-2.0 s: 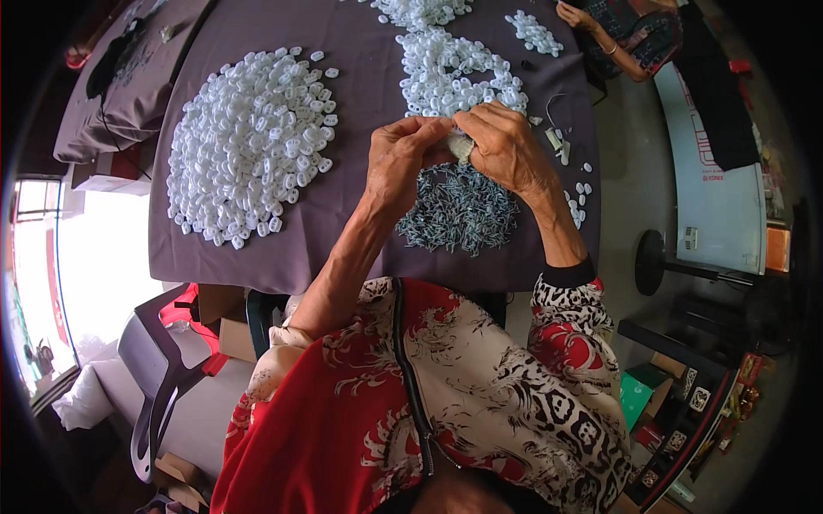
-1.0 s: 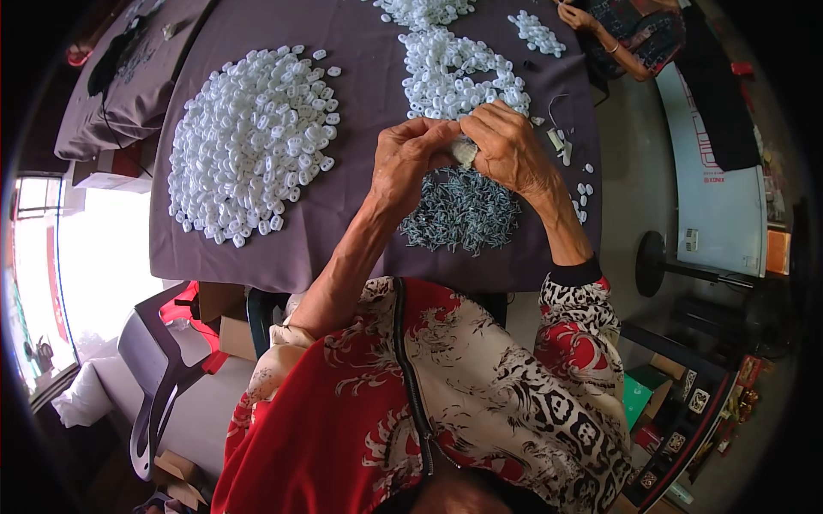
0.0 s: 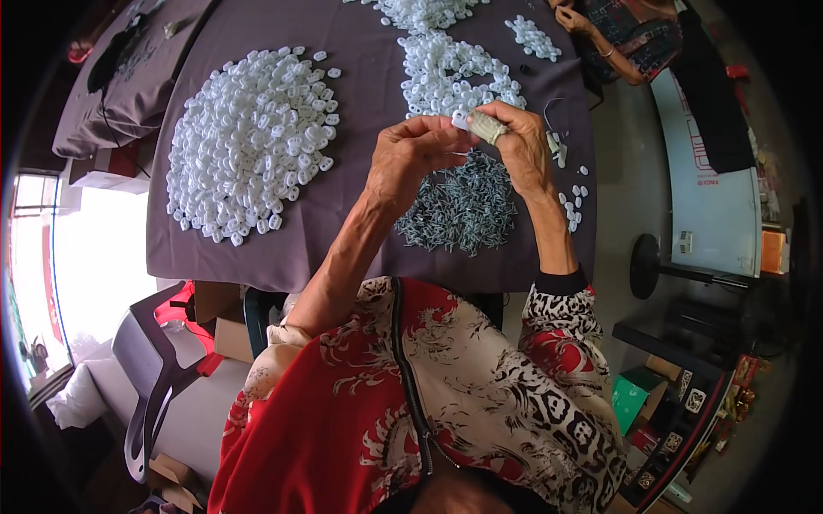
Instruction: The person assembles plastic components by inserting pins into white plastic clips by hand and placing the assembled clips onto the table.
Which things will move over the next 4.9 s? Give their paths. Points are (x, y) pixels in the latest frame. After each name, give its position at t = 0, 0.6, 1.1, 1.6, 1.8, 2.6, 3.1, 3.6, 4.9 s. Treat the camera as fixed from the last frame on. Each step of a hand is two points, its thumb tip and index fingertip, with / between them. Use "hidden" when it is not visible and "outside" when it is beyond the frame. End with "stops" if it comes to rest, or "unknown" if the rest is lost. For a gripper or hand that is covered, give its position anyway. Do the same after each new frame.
white plastic clip: (460, 120) (456, 117) (399, 88) hidden hidden hidden hidden hidden hidden
handful of white plastic clips: hidden hidden hidden hidden hidden (433, 119) (439, 110) (444, 149) (445, 171)
left hand: (453, 125)/(457, 128) (451, 128)/(456, 130) (382, 100)/(395, 105) (259, 105)/(268, 104) (357, 98)/(364, 98) (436, 148)/(441, 162) (468, 137)/(467, 104) (464, 195)/(471, 168) (428, 137)/(432, 127)
right hand: (472, 123)/(467, 121) (470, 118)/(465, 120) (475, 116)/(464, 117) (440, 140)/(435, 137) (434, 135)/(435, 136) (453, 165)/(448, 152) (512, 177)/(507, 162) (504, 175)/(502, 168) (505, 179)/(502, 168)

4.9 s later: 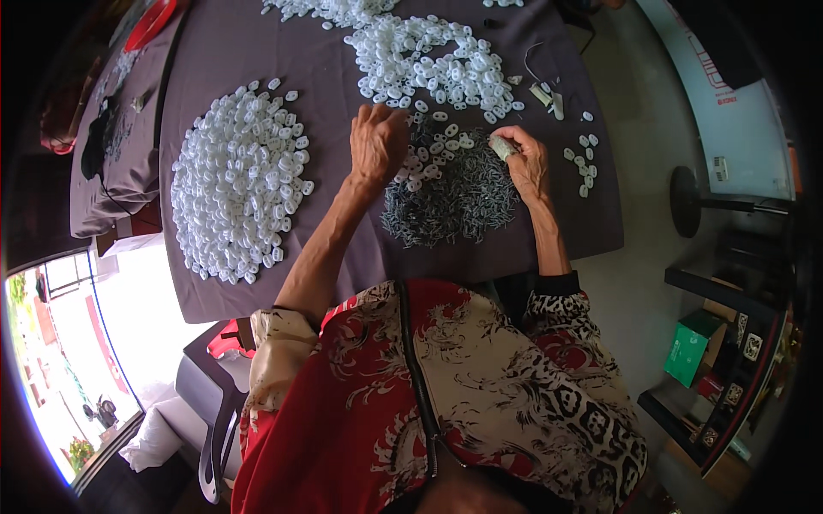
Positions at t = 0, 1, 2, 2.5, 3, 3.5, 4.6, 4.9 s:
white plastic clip: hidden (389, 117) (389, 133) (382, 127) (386, 125) (391, 125) (340, 111) (334, 84)
left hand: (406, 127)/(407, 116) (379, 119)/(386, 113) (381, 142)/(378, 119) (380, 132)/(378, 112) (380, 127)/(389, 125) (387, 130)/(395, 128) (333, 112)/(342, 110) (326, 90)/(336, 89)
right hand: (502, 147)/(496, 136) (423, 122)/(404, 109) (424, 122)/(401, 113) (423, 117)/(393, 113) (409, 110)/(399, 106) (418, 114)/(403, 111) (450, 101)/(445, 99) (453, 108)/(448, 103)

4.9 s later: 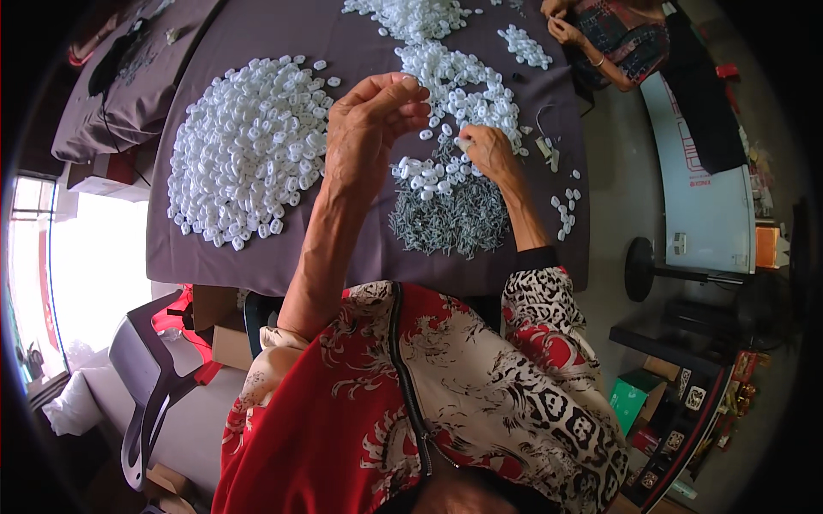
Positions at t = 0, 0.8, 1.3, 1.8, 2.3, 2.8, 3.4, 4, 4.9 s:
white plastic clip: hidden (447, 98) (446, 95) (442, 102) (439, 96) (450, 89) (444, 95) (443, 104) (448, 117)
left hand: (409, 83)/(412, 85) (418, 98)/(426, 103) (415, 96)/(422, 102) (416, 98)/(425, 104) (417, 98)/(424, 102) (427, 106)/(433, 110) (433, 109)/(438, 111) (439, 114)/(442, 111) (425, 105)/(438, 115)
right hand: (467, 140)/(464, 136) (463, 107)/(447, 81) (463, 108)/(446, 79) (463, 112)/(445, 89) (452, 101)/(443, 86) (467, 97)/(452, 73) (465, 105)/(447, 77) (466, 110)/(444, 89) (456, 131)/(450, 100)

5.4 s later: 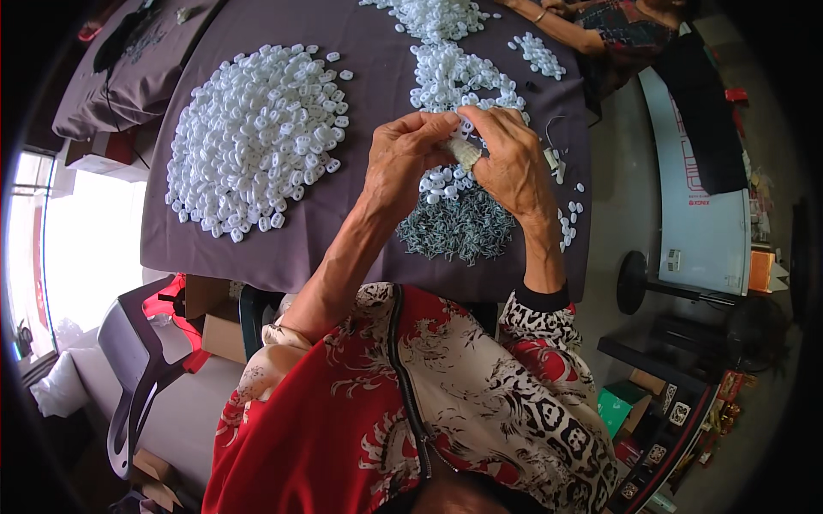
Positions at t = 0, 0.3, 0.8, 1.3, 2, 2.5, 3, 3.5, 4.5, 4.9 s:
white plastic clip: (464, 126) (467, 128) (466, 133) (464, 131) (467, 133) (464, 137) (441, 121) hidden hidden hidden
left hand: (451, 116)/(458, 125) (454, 118)/(459, 127) (456, 119)/(463, 131) (451, 120)/(459, 131) (454, 124)/(462, 131) (450, 128)/(459, 134) (421, 113)/(430, 120) (251, 123)/(243, 112) (572, 298)/(605, 251) (583, 398)/(622, 369)
right hand: (478, 145)/(465, 108) (481, 144)/(468, 110) (480, 147)/(469, 116) (475, 147)/(469, 117) (483, 143)/(470, 119) (483, 145)/(469, 126) (488, 138)/(488, 114) (470, 142)/(461, 133) (471, 149)/(466, 139) (477, 142)/(475, 137)

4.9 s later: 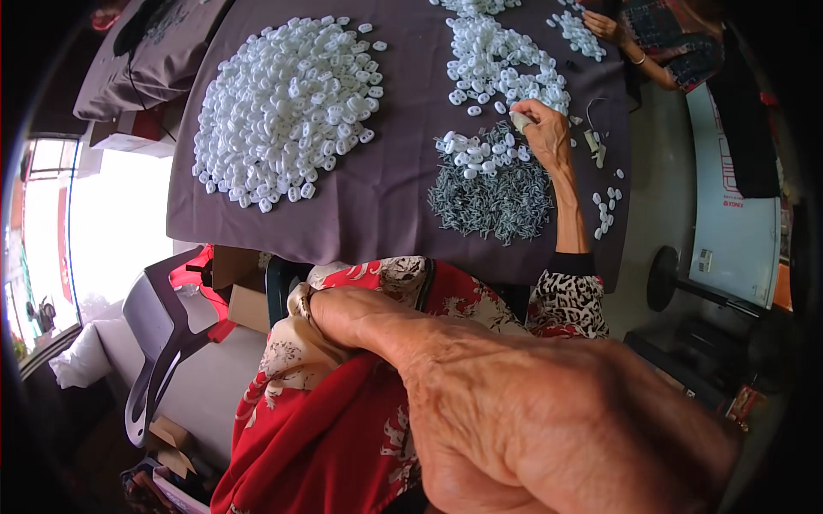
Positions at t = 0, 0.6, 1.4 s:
left hand: (614, 403)/(657, 375) (545, 199)/(551, 193) (508, 116)/(509, 125)
right hand: (515, 119)/(513, 113) (534, 121)/(524, 109) (532, 125)/(518, 110)

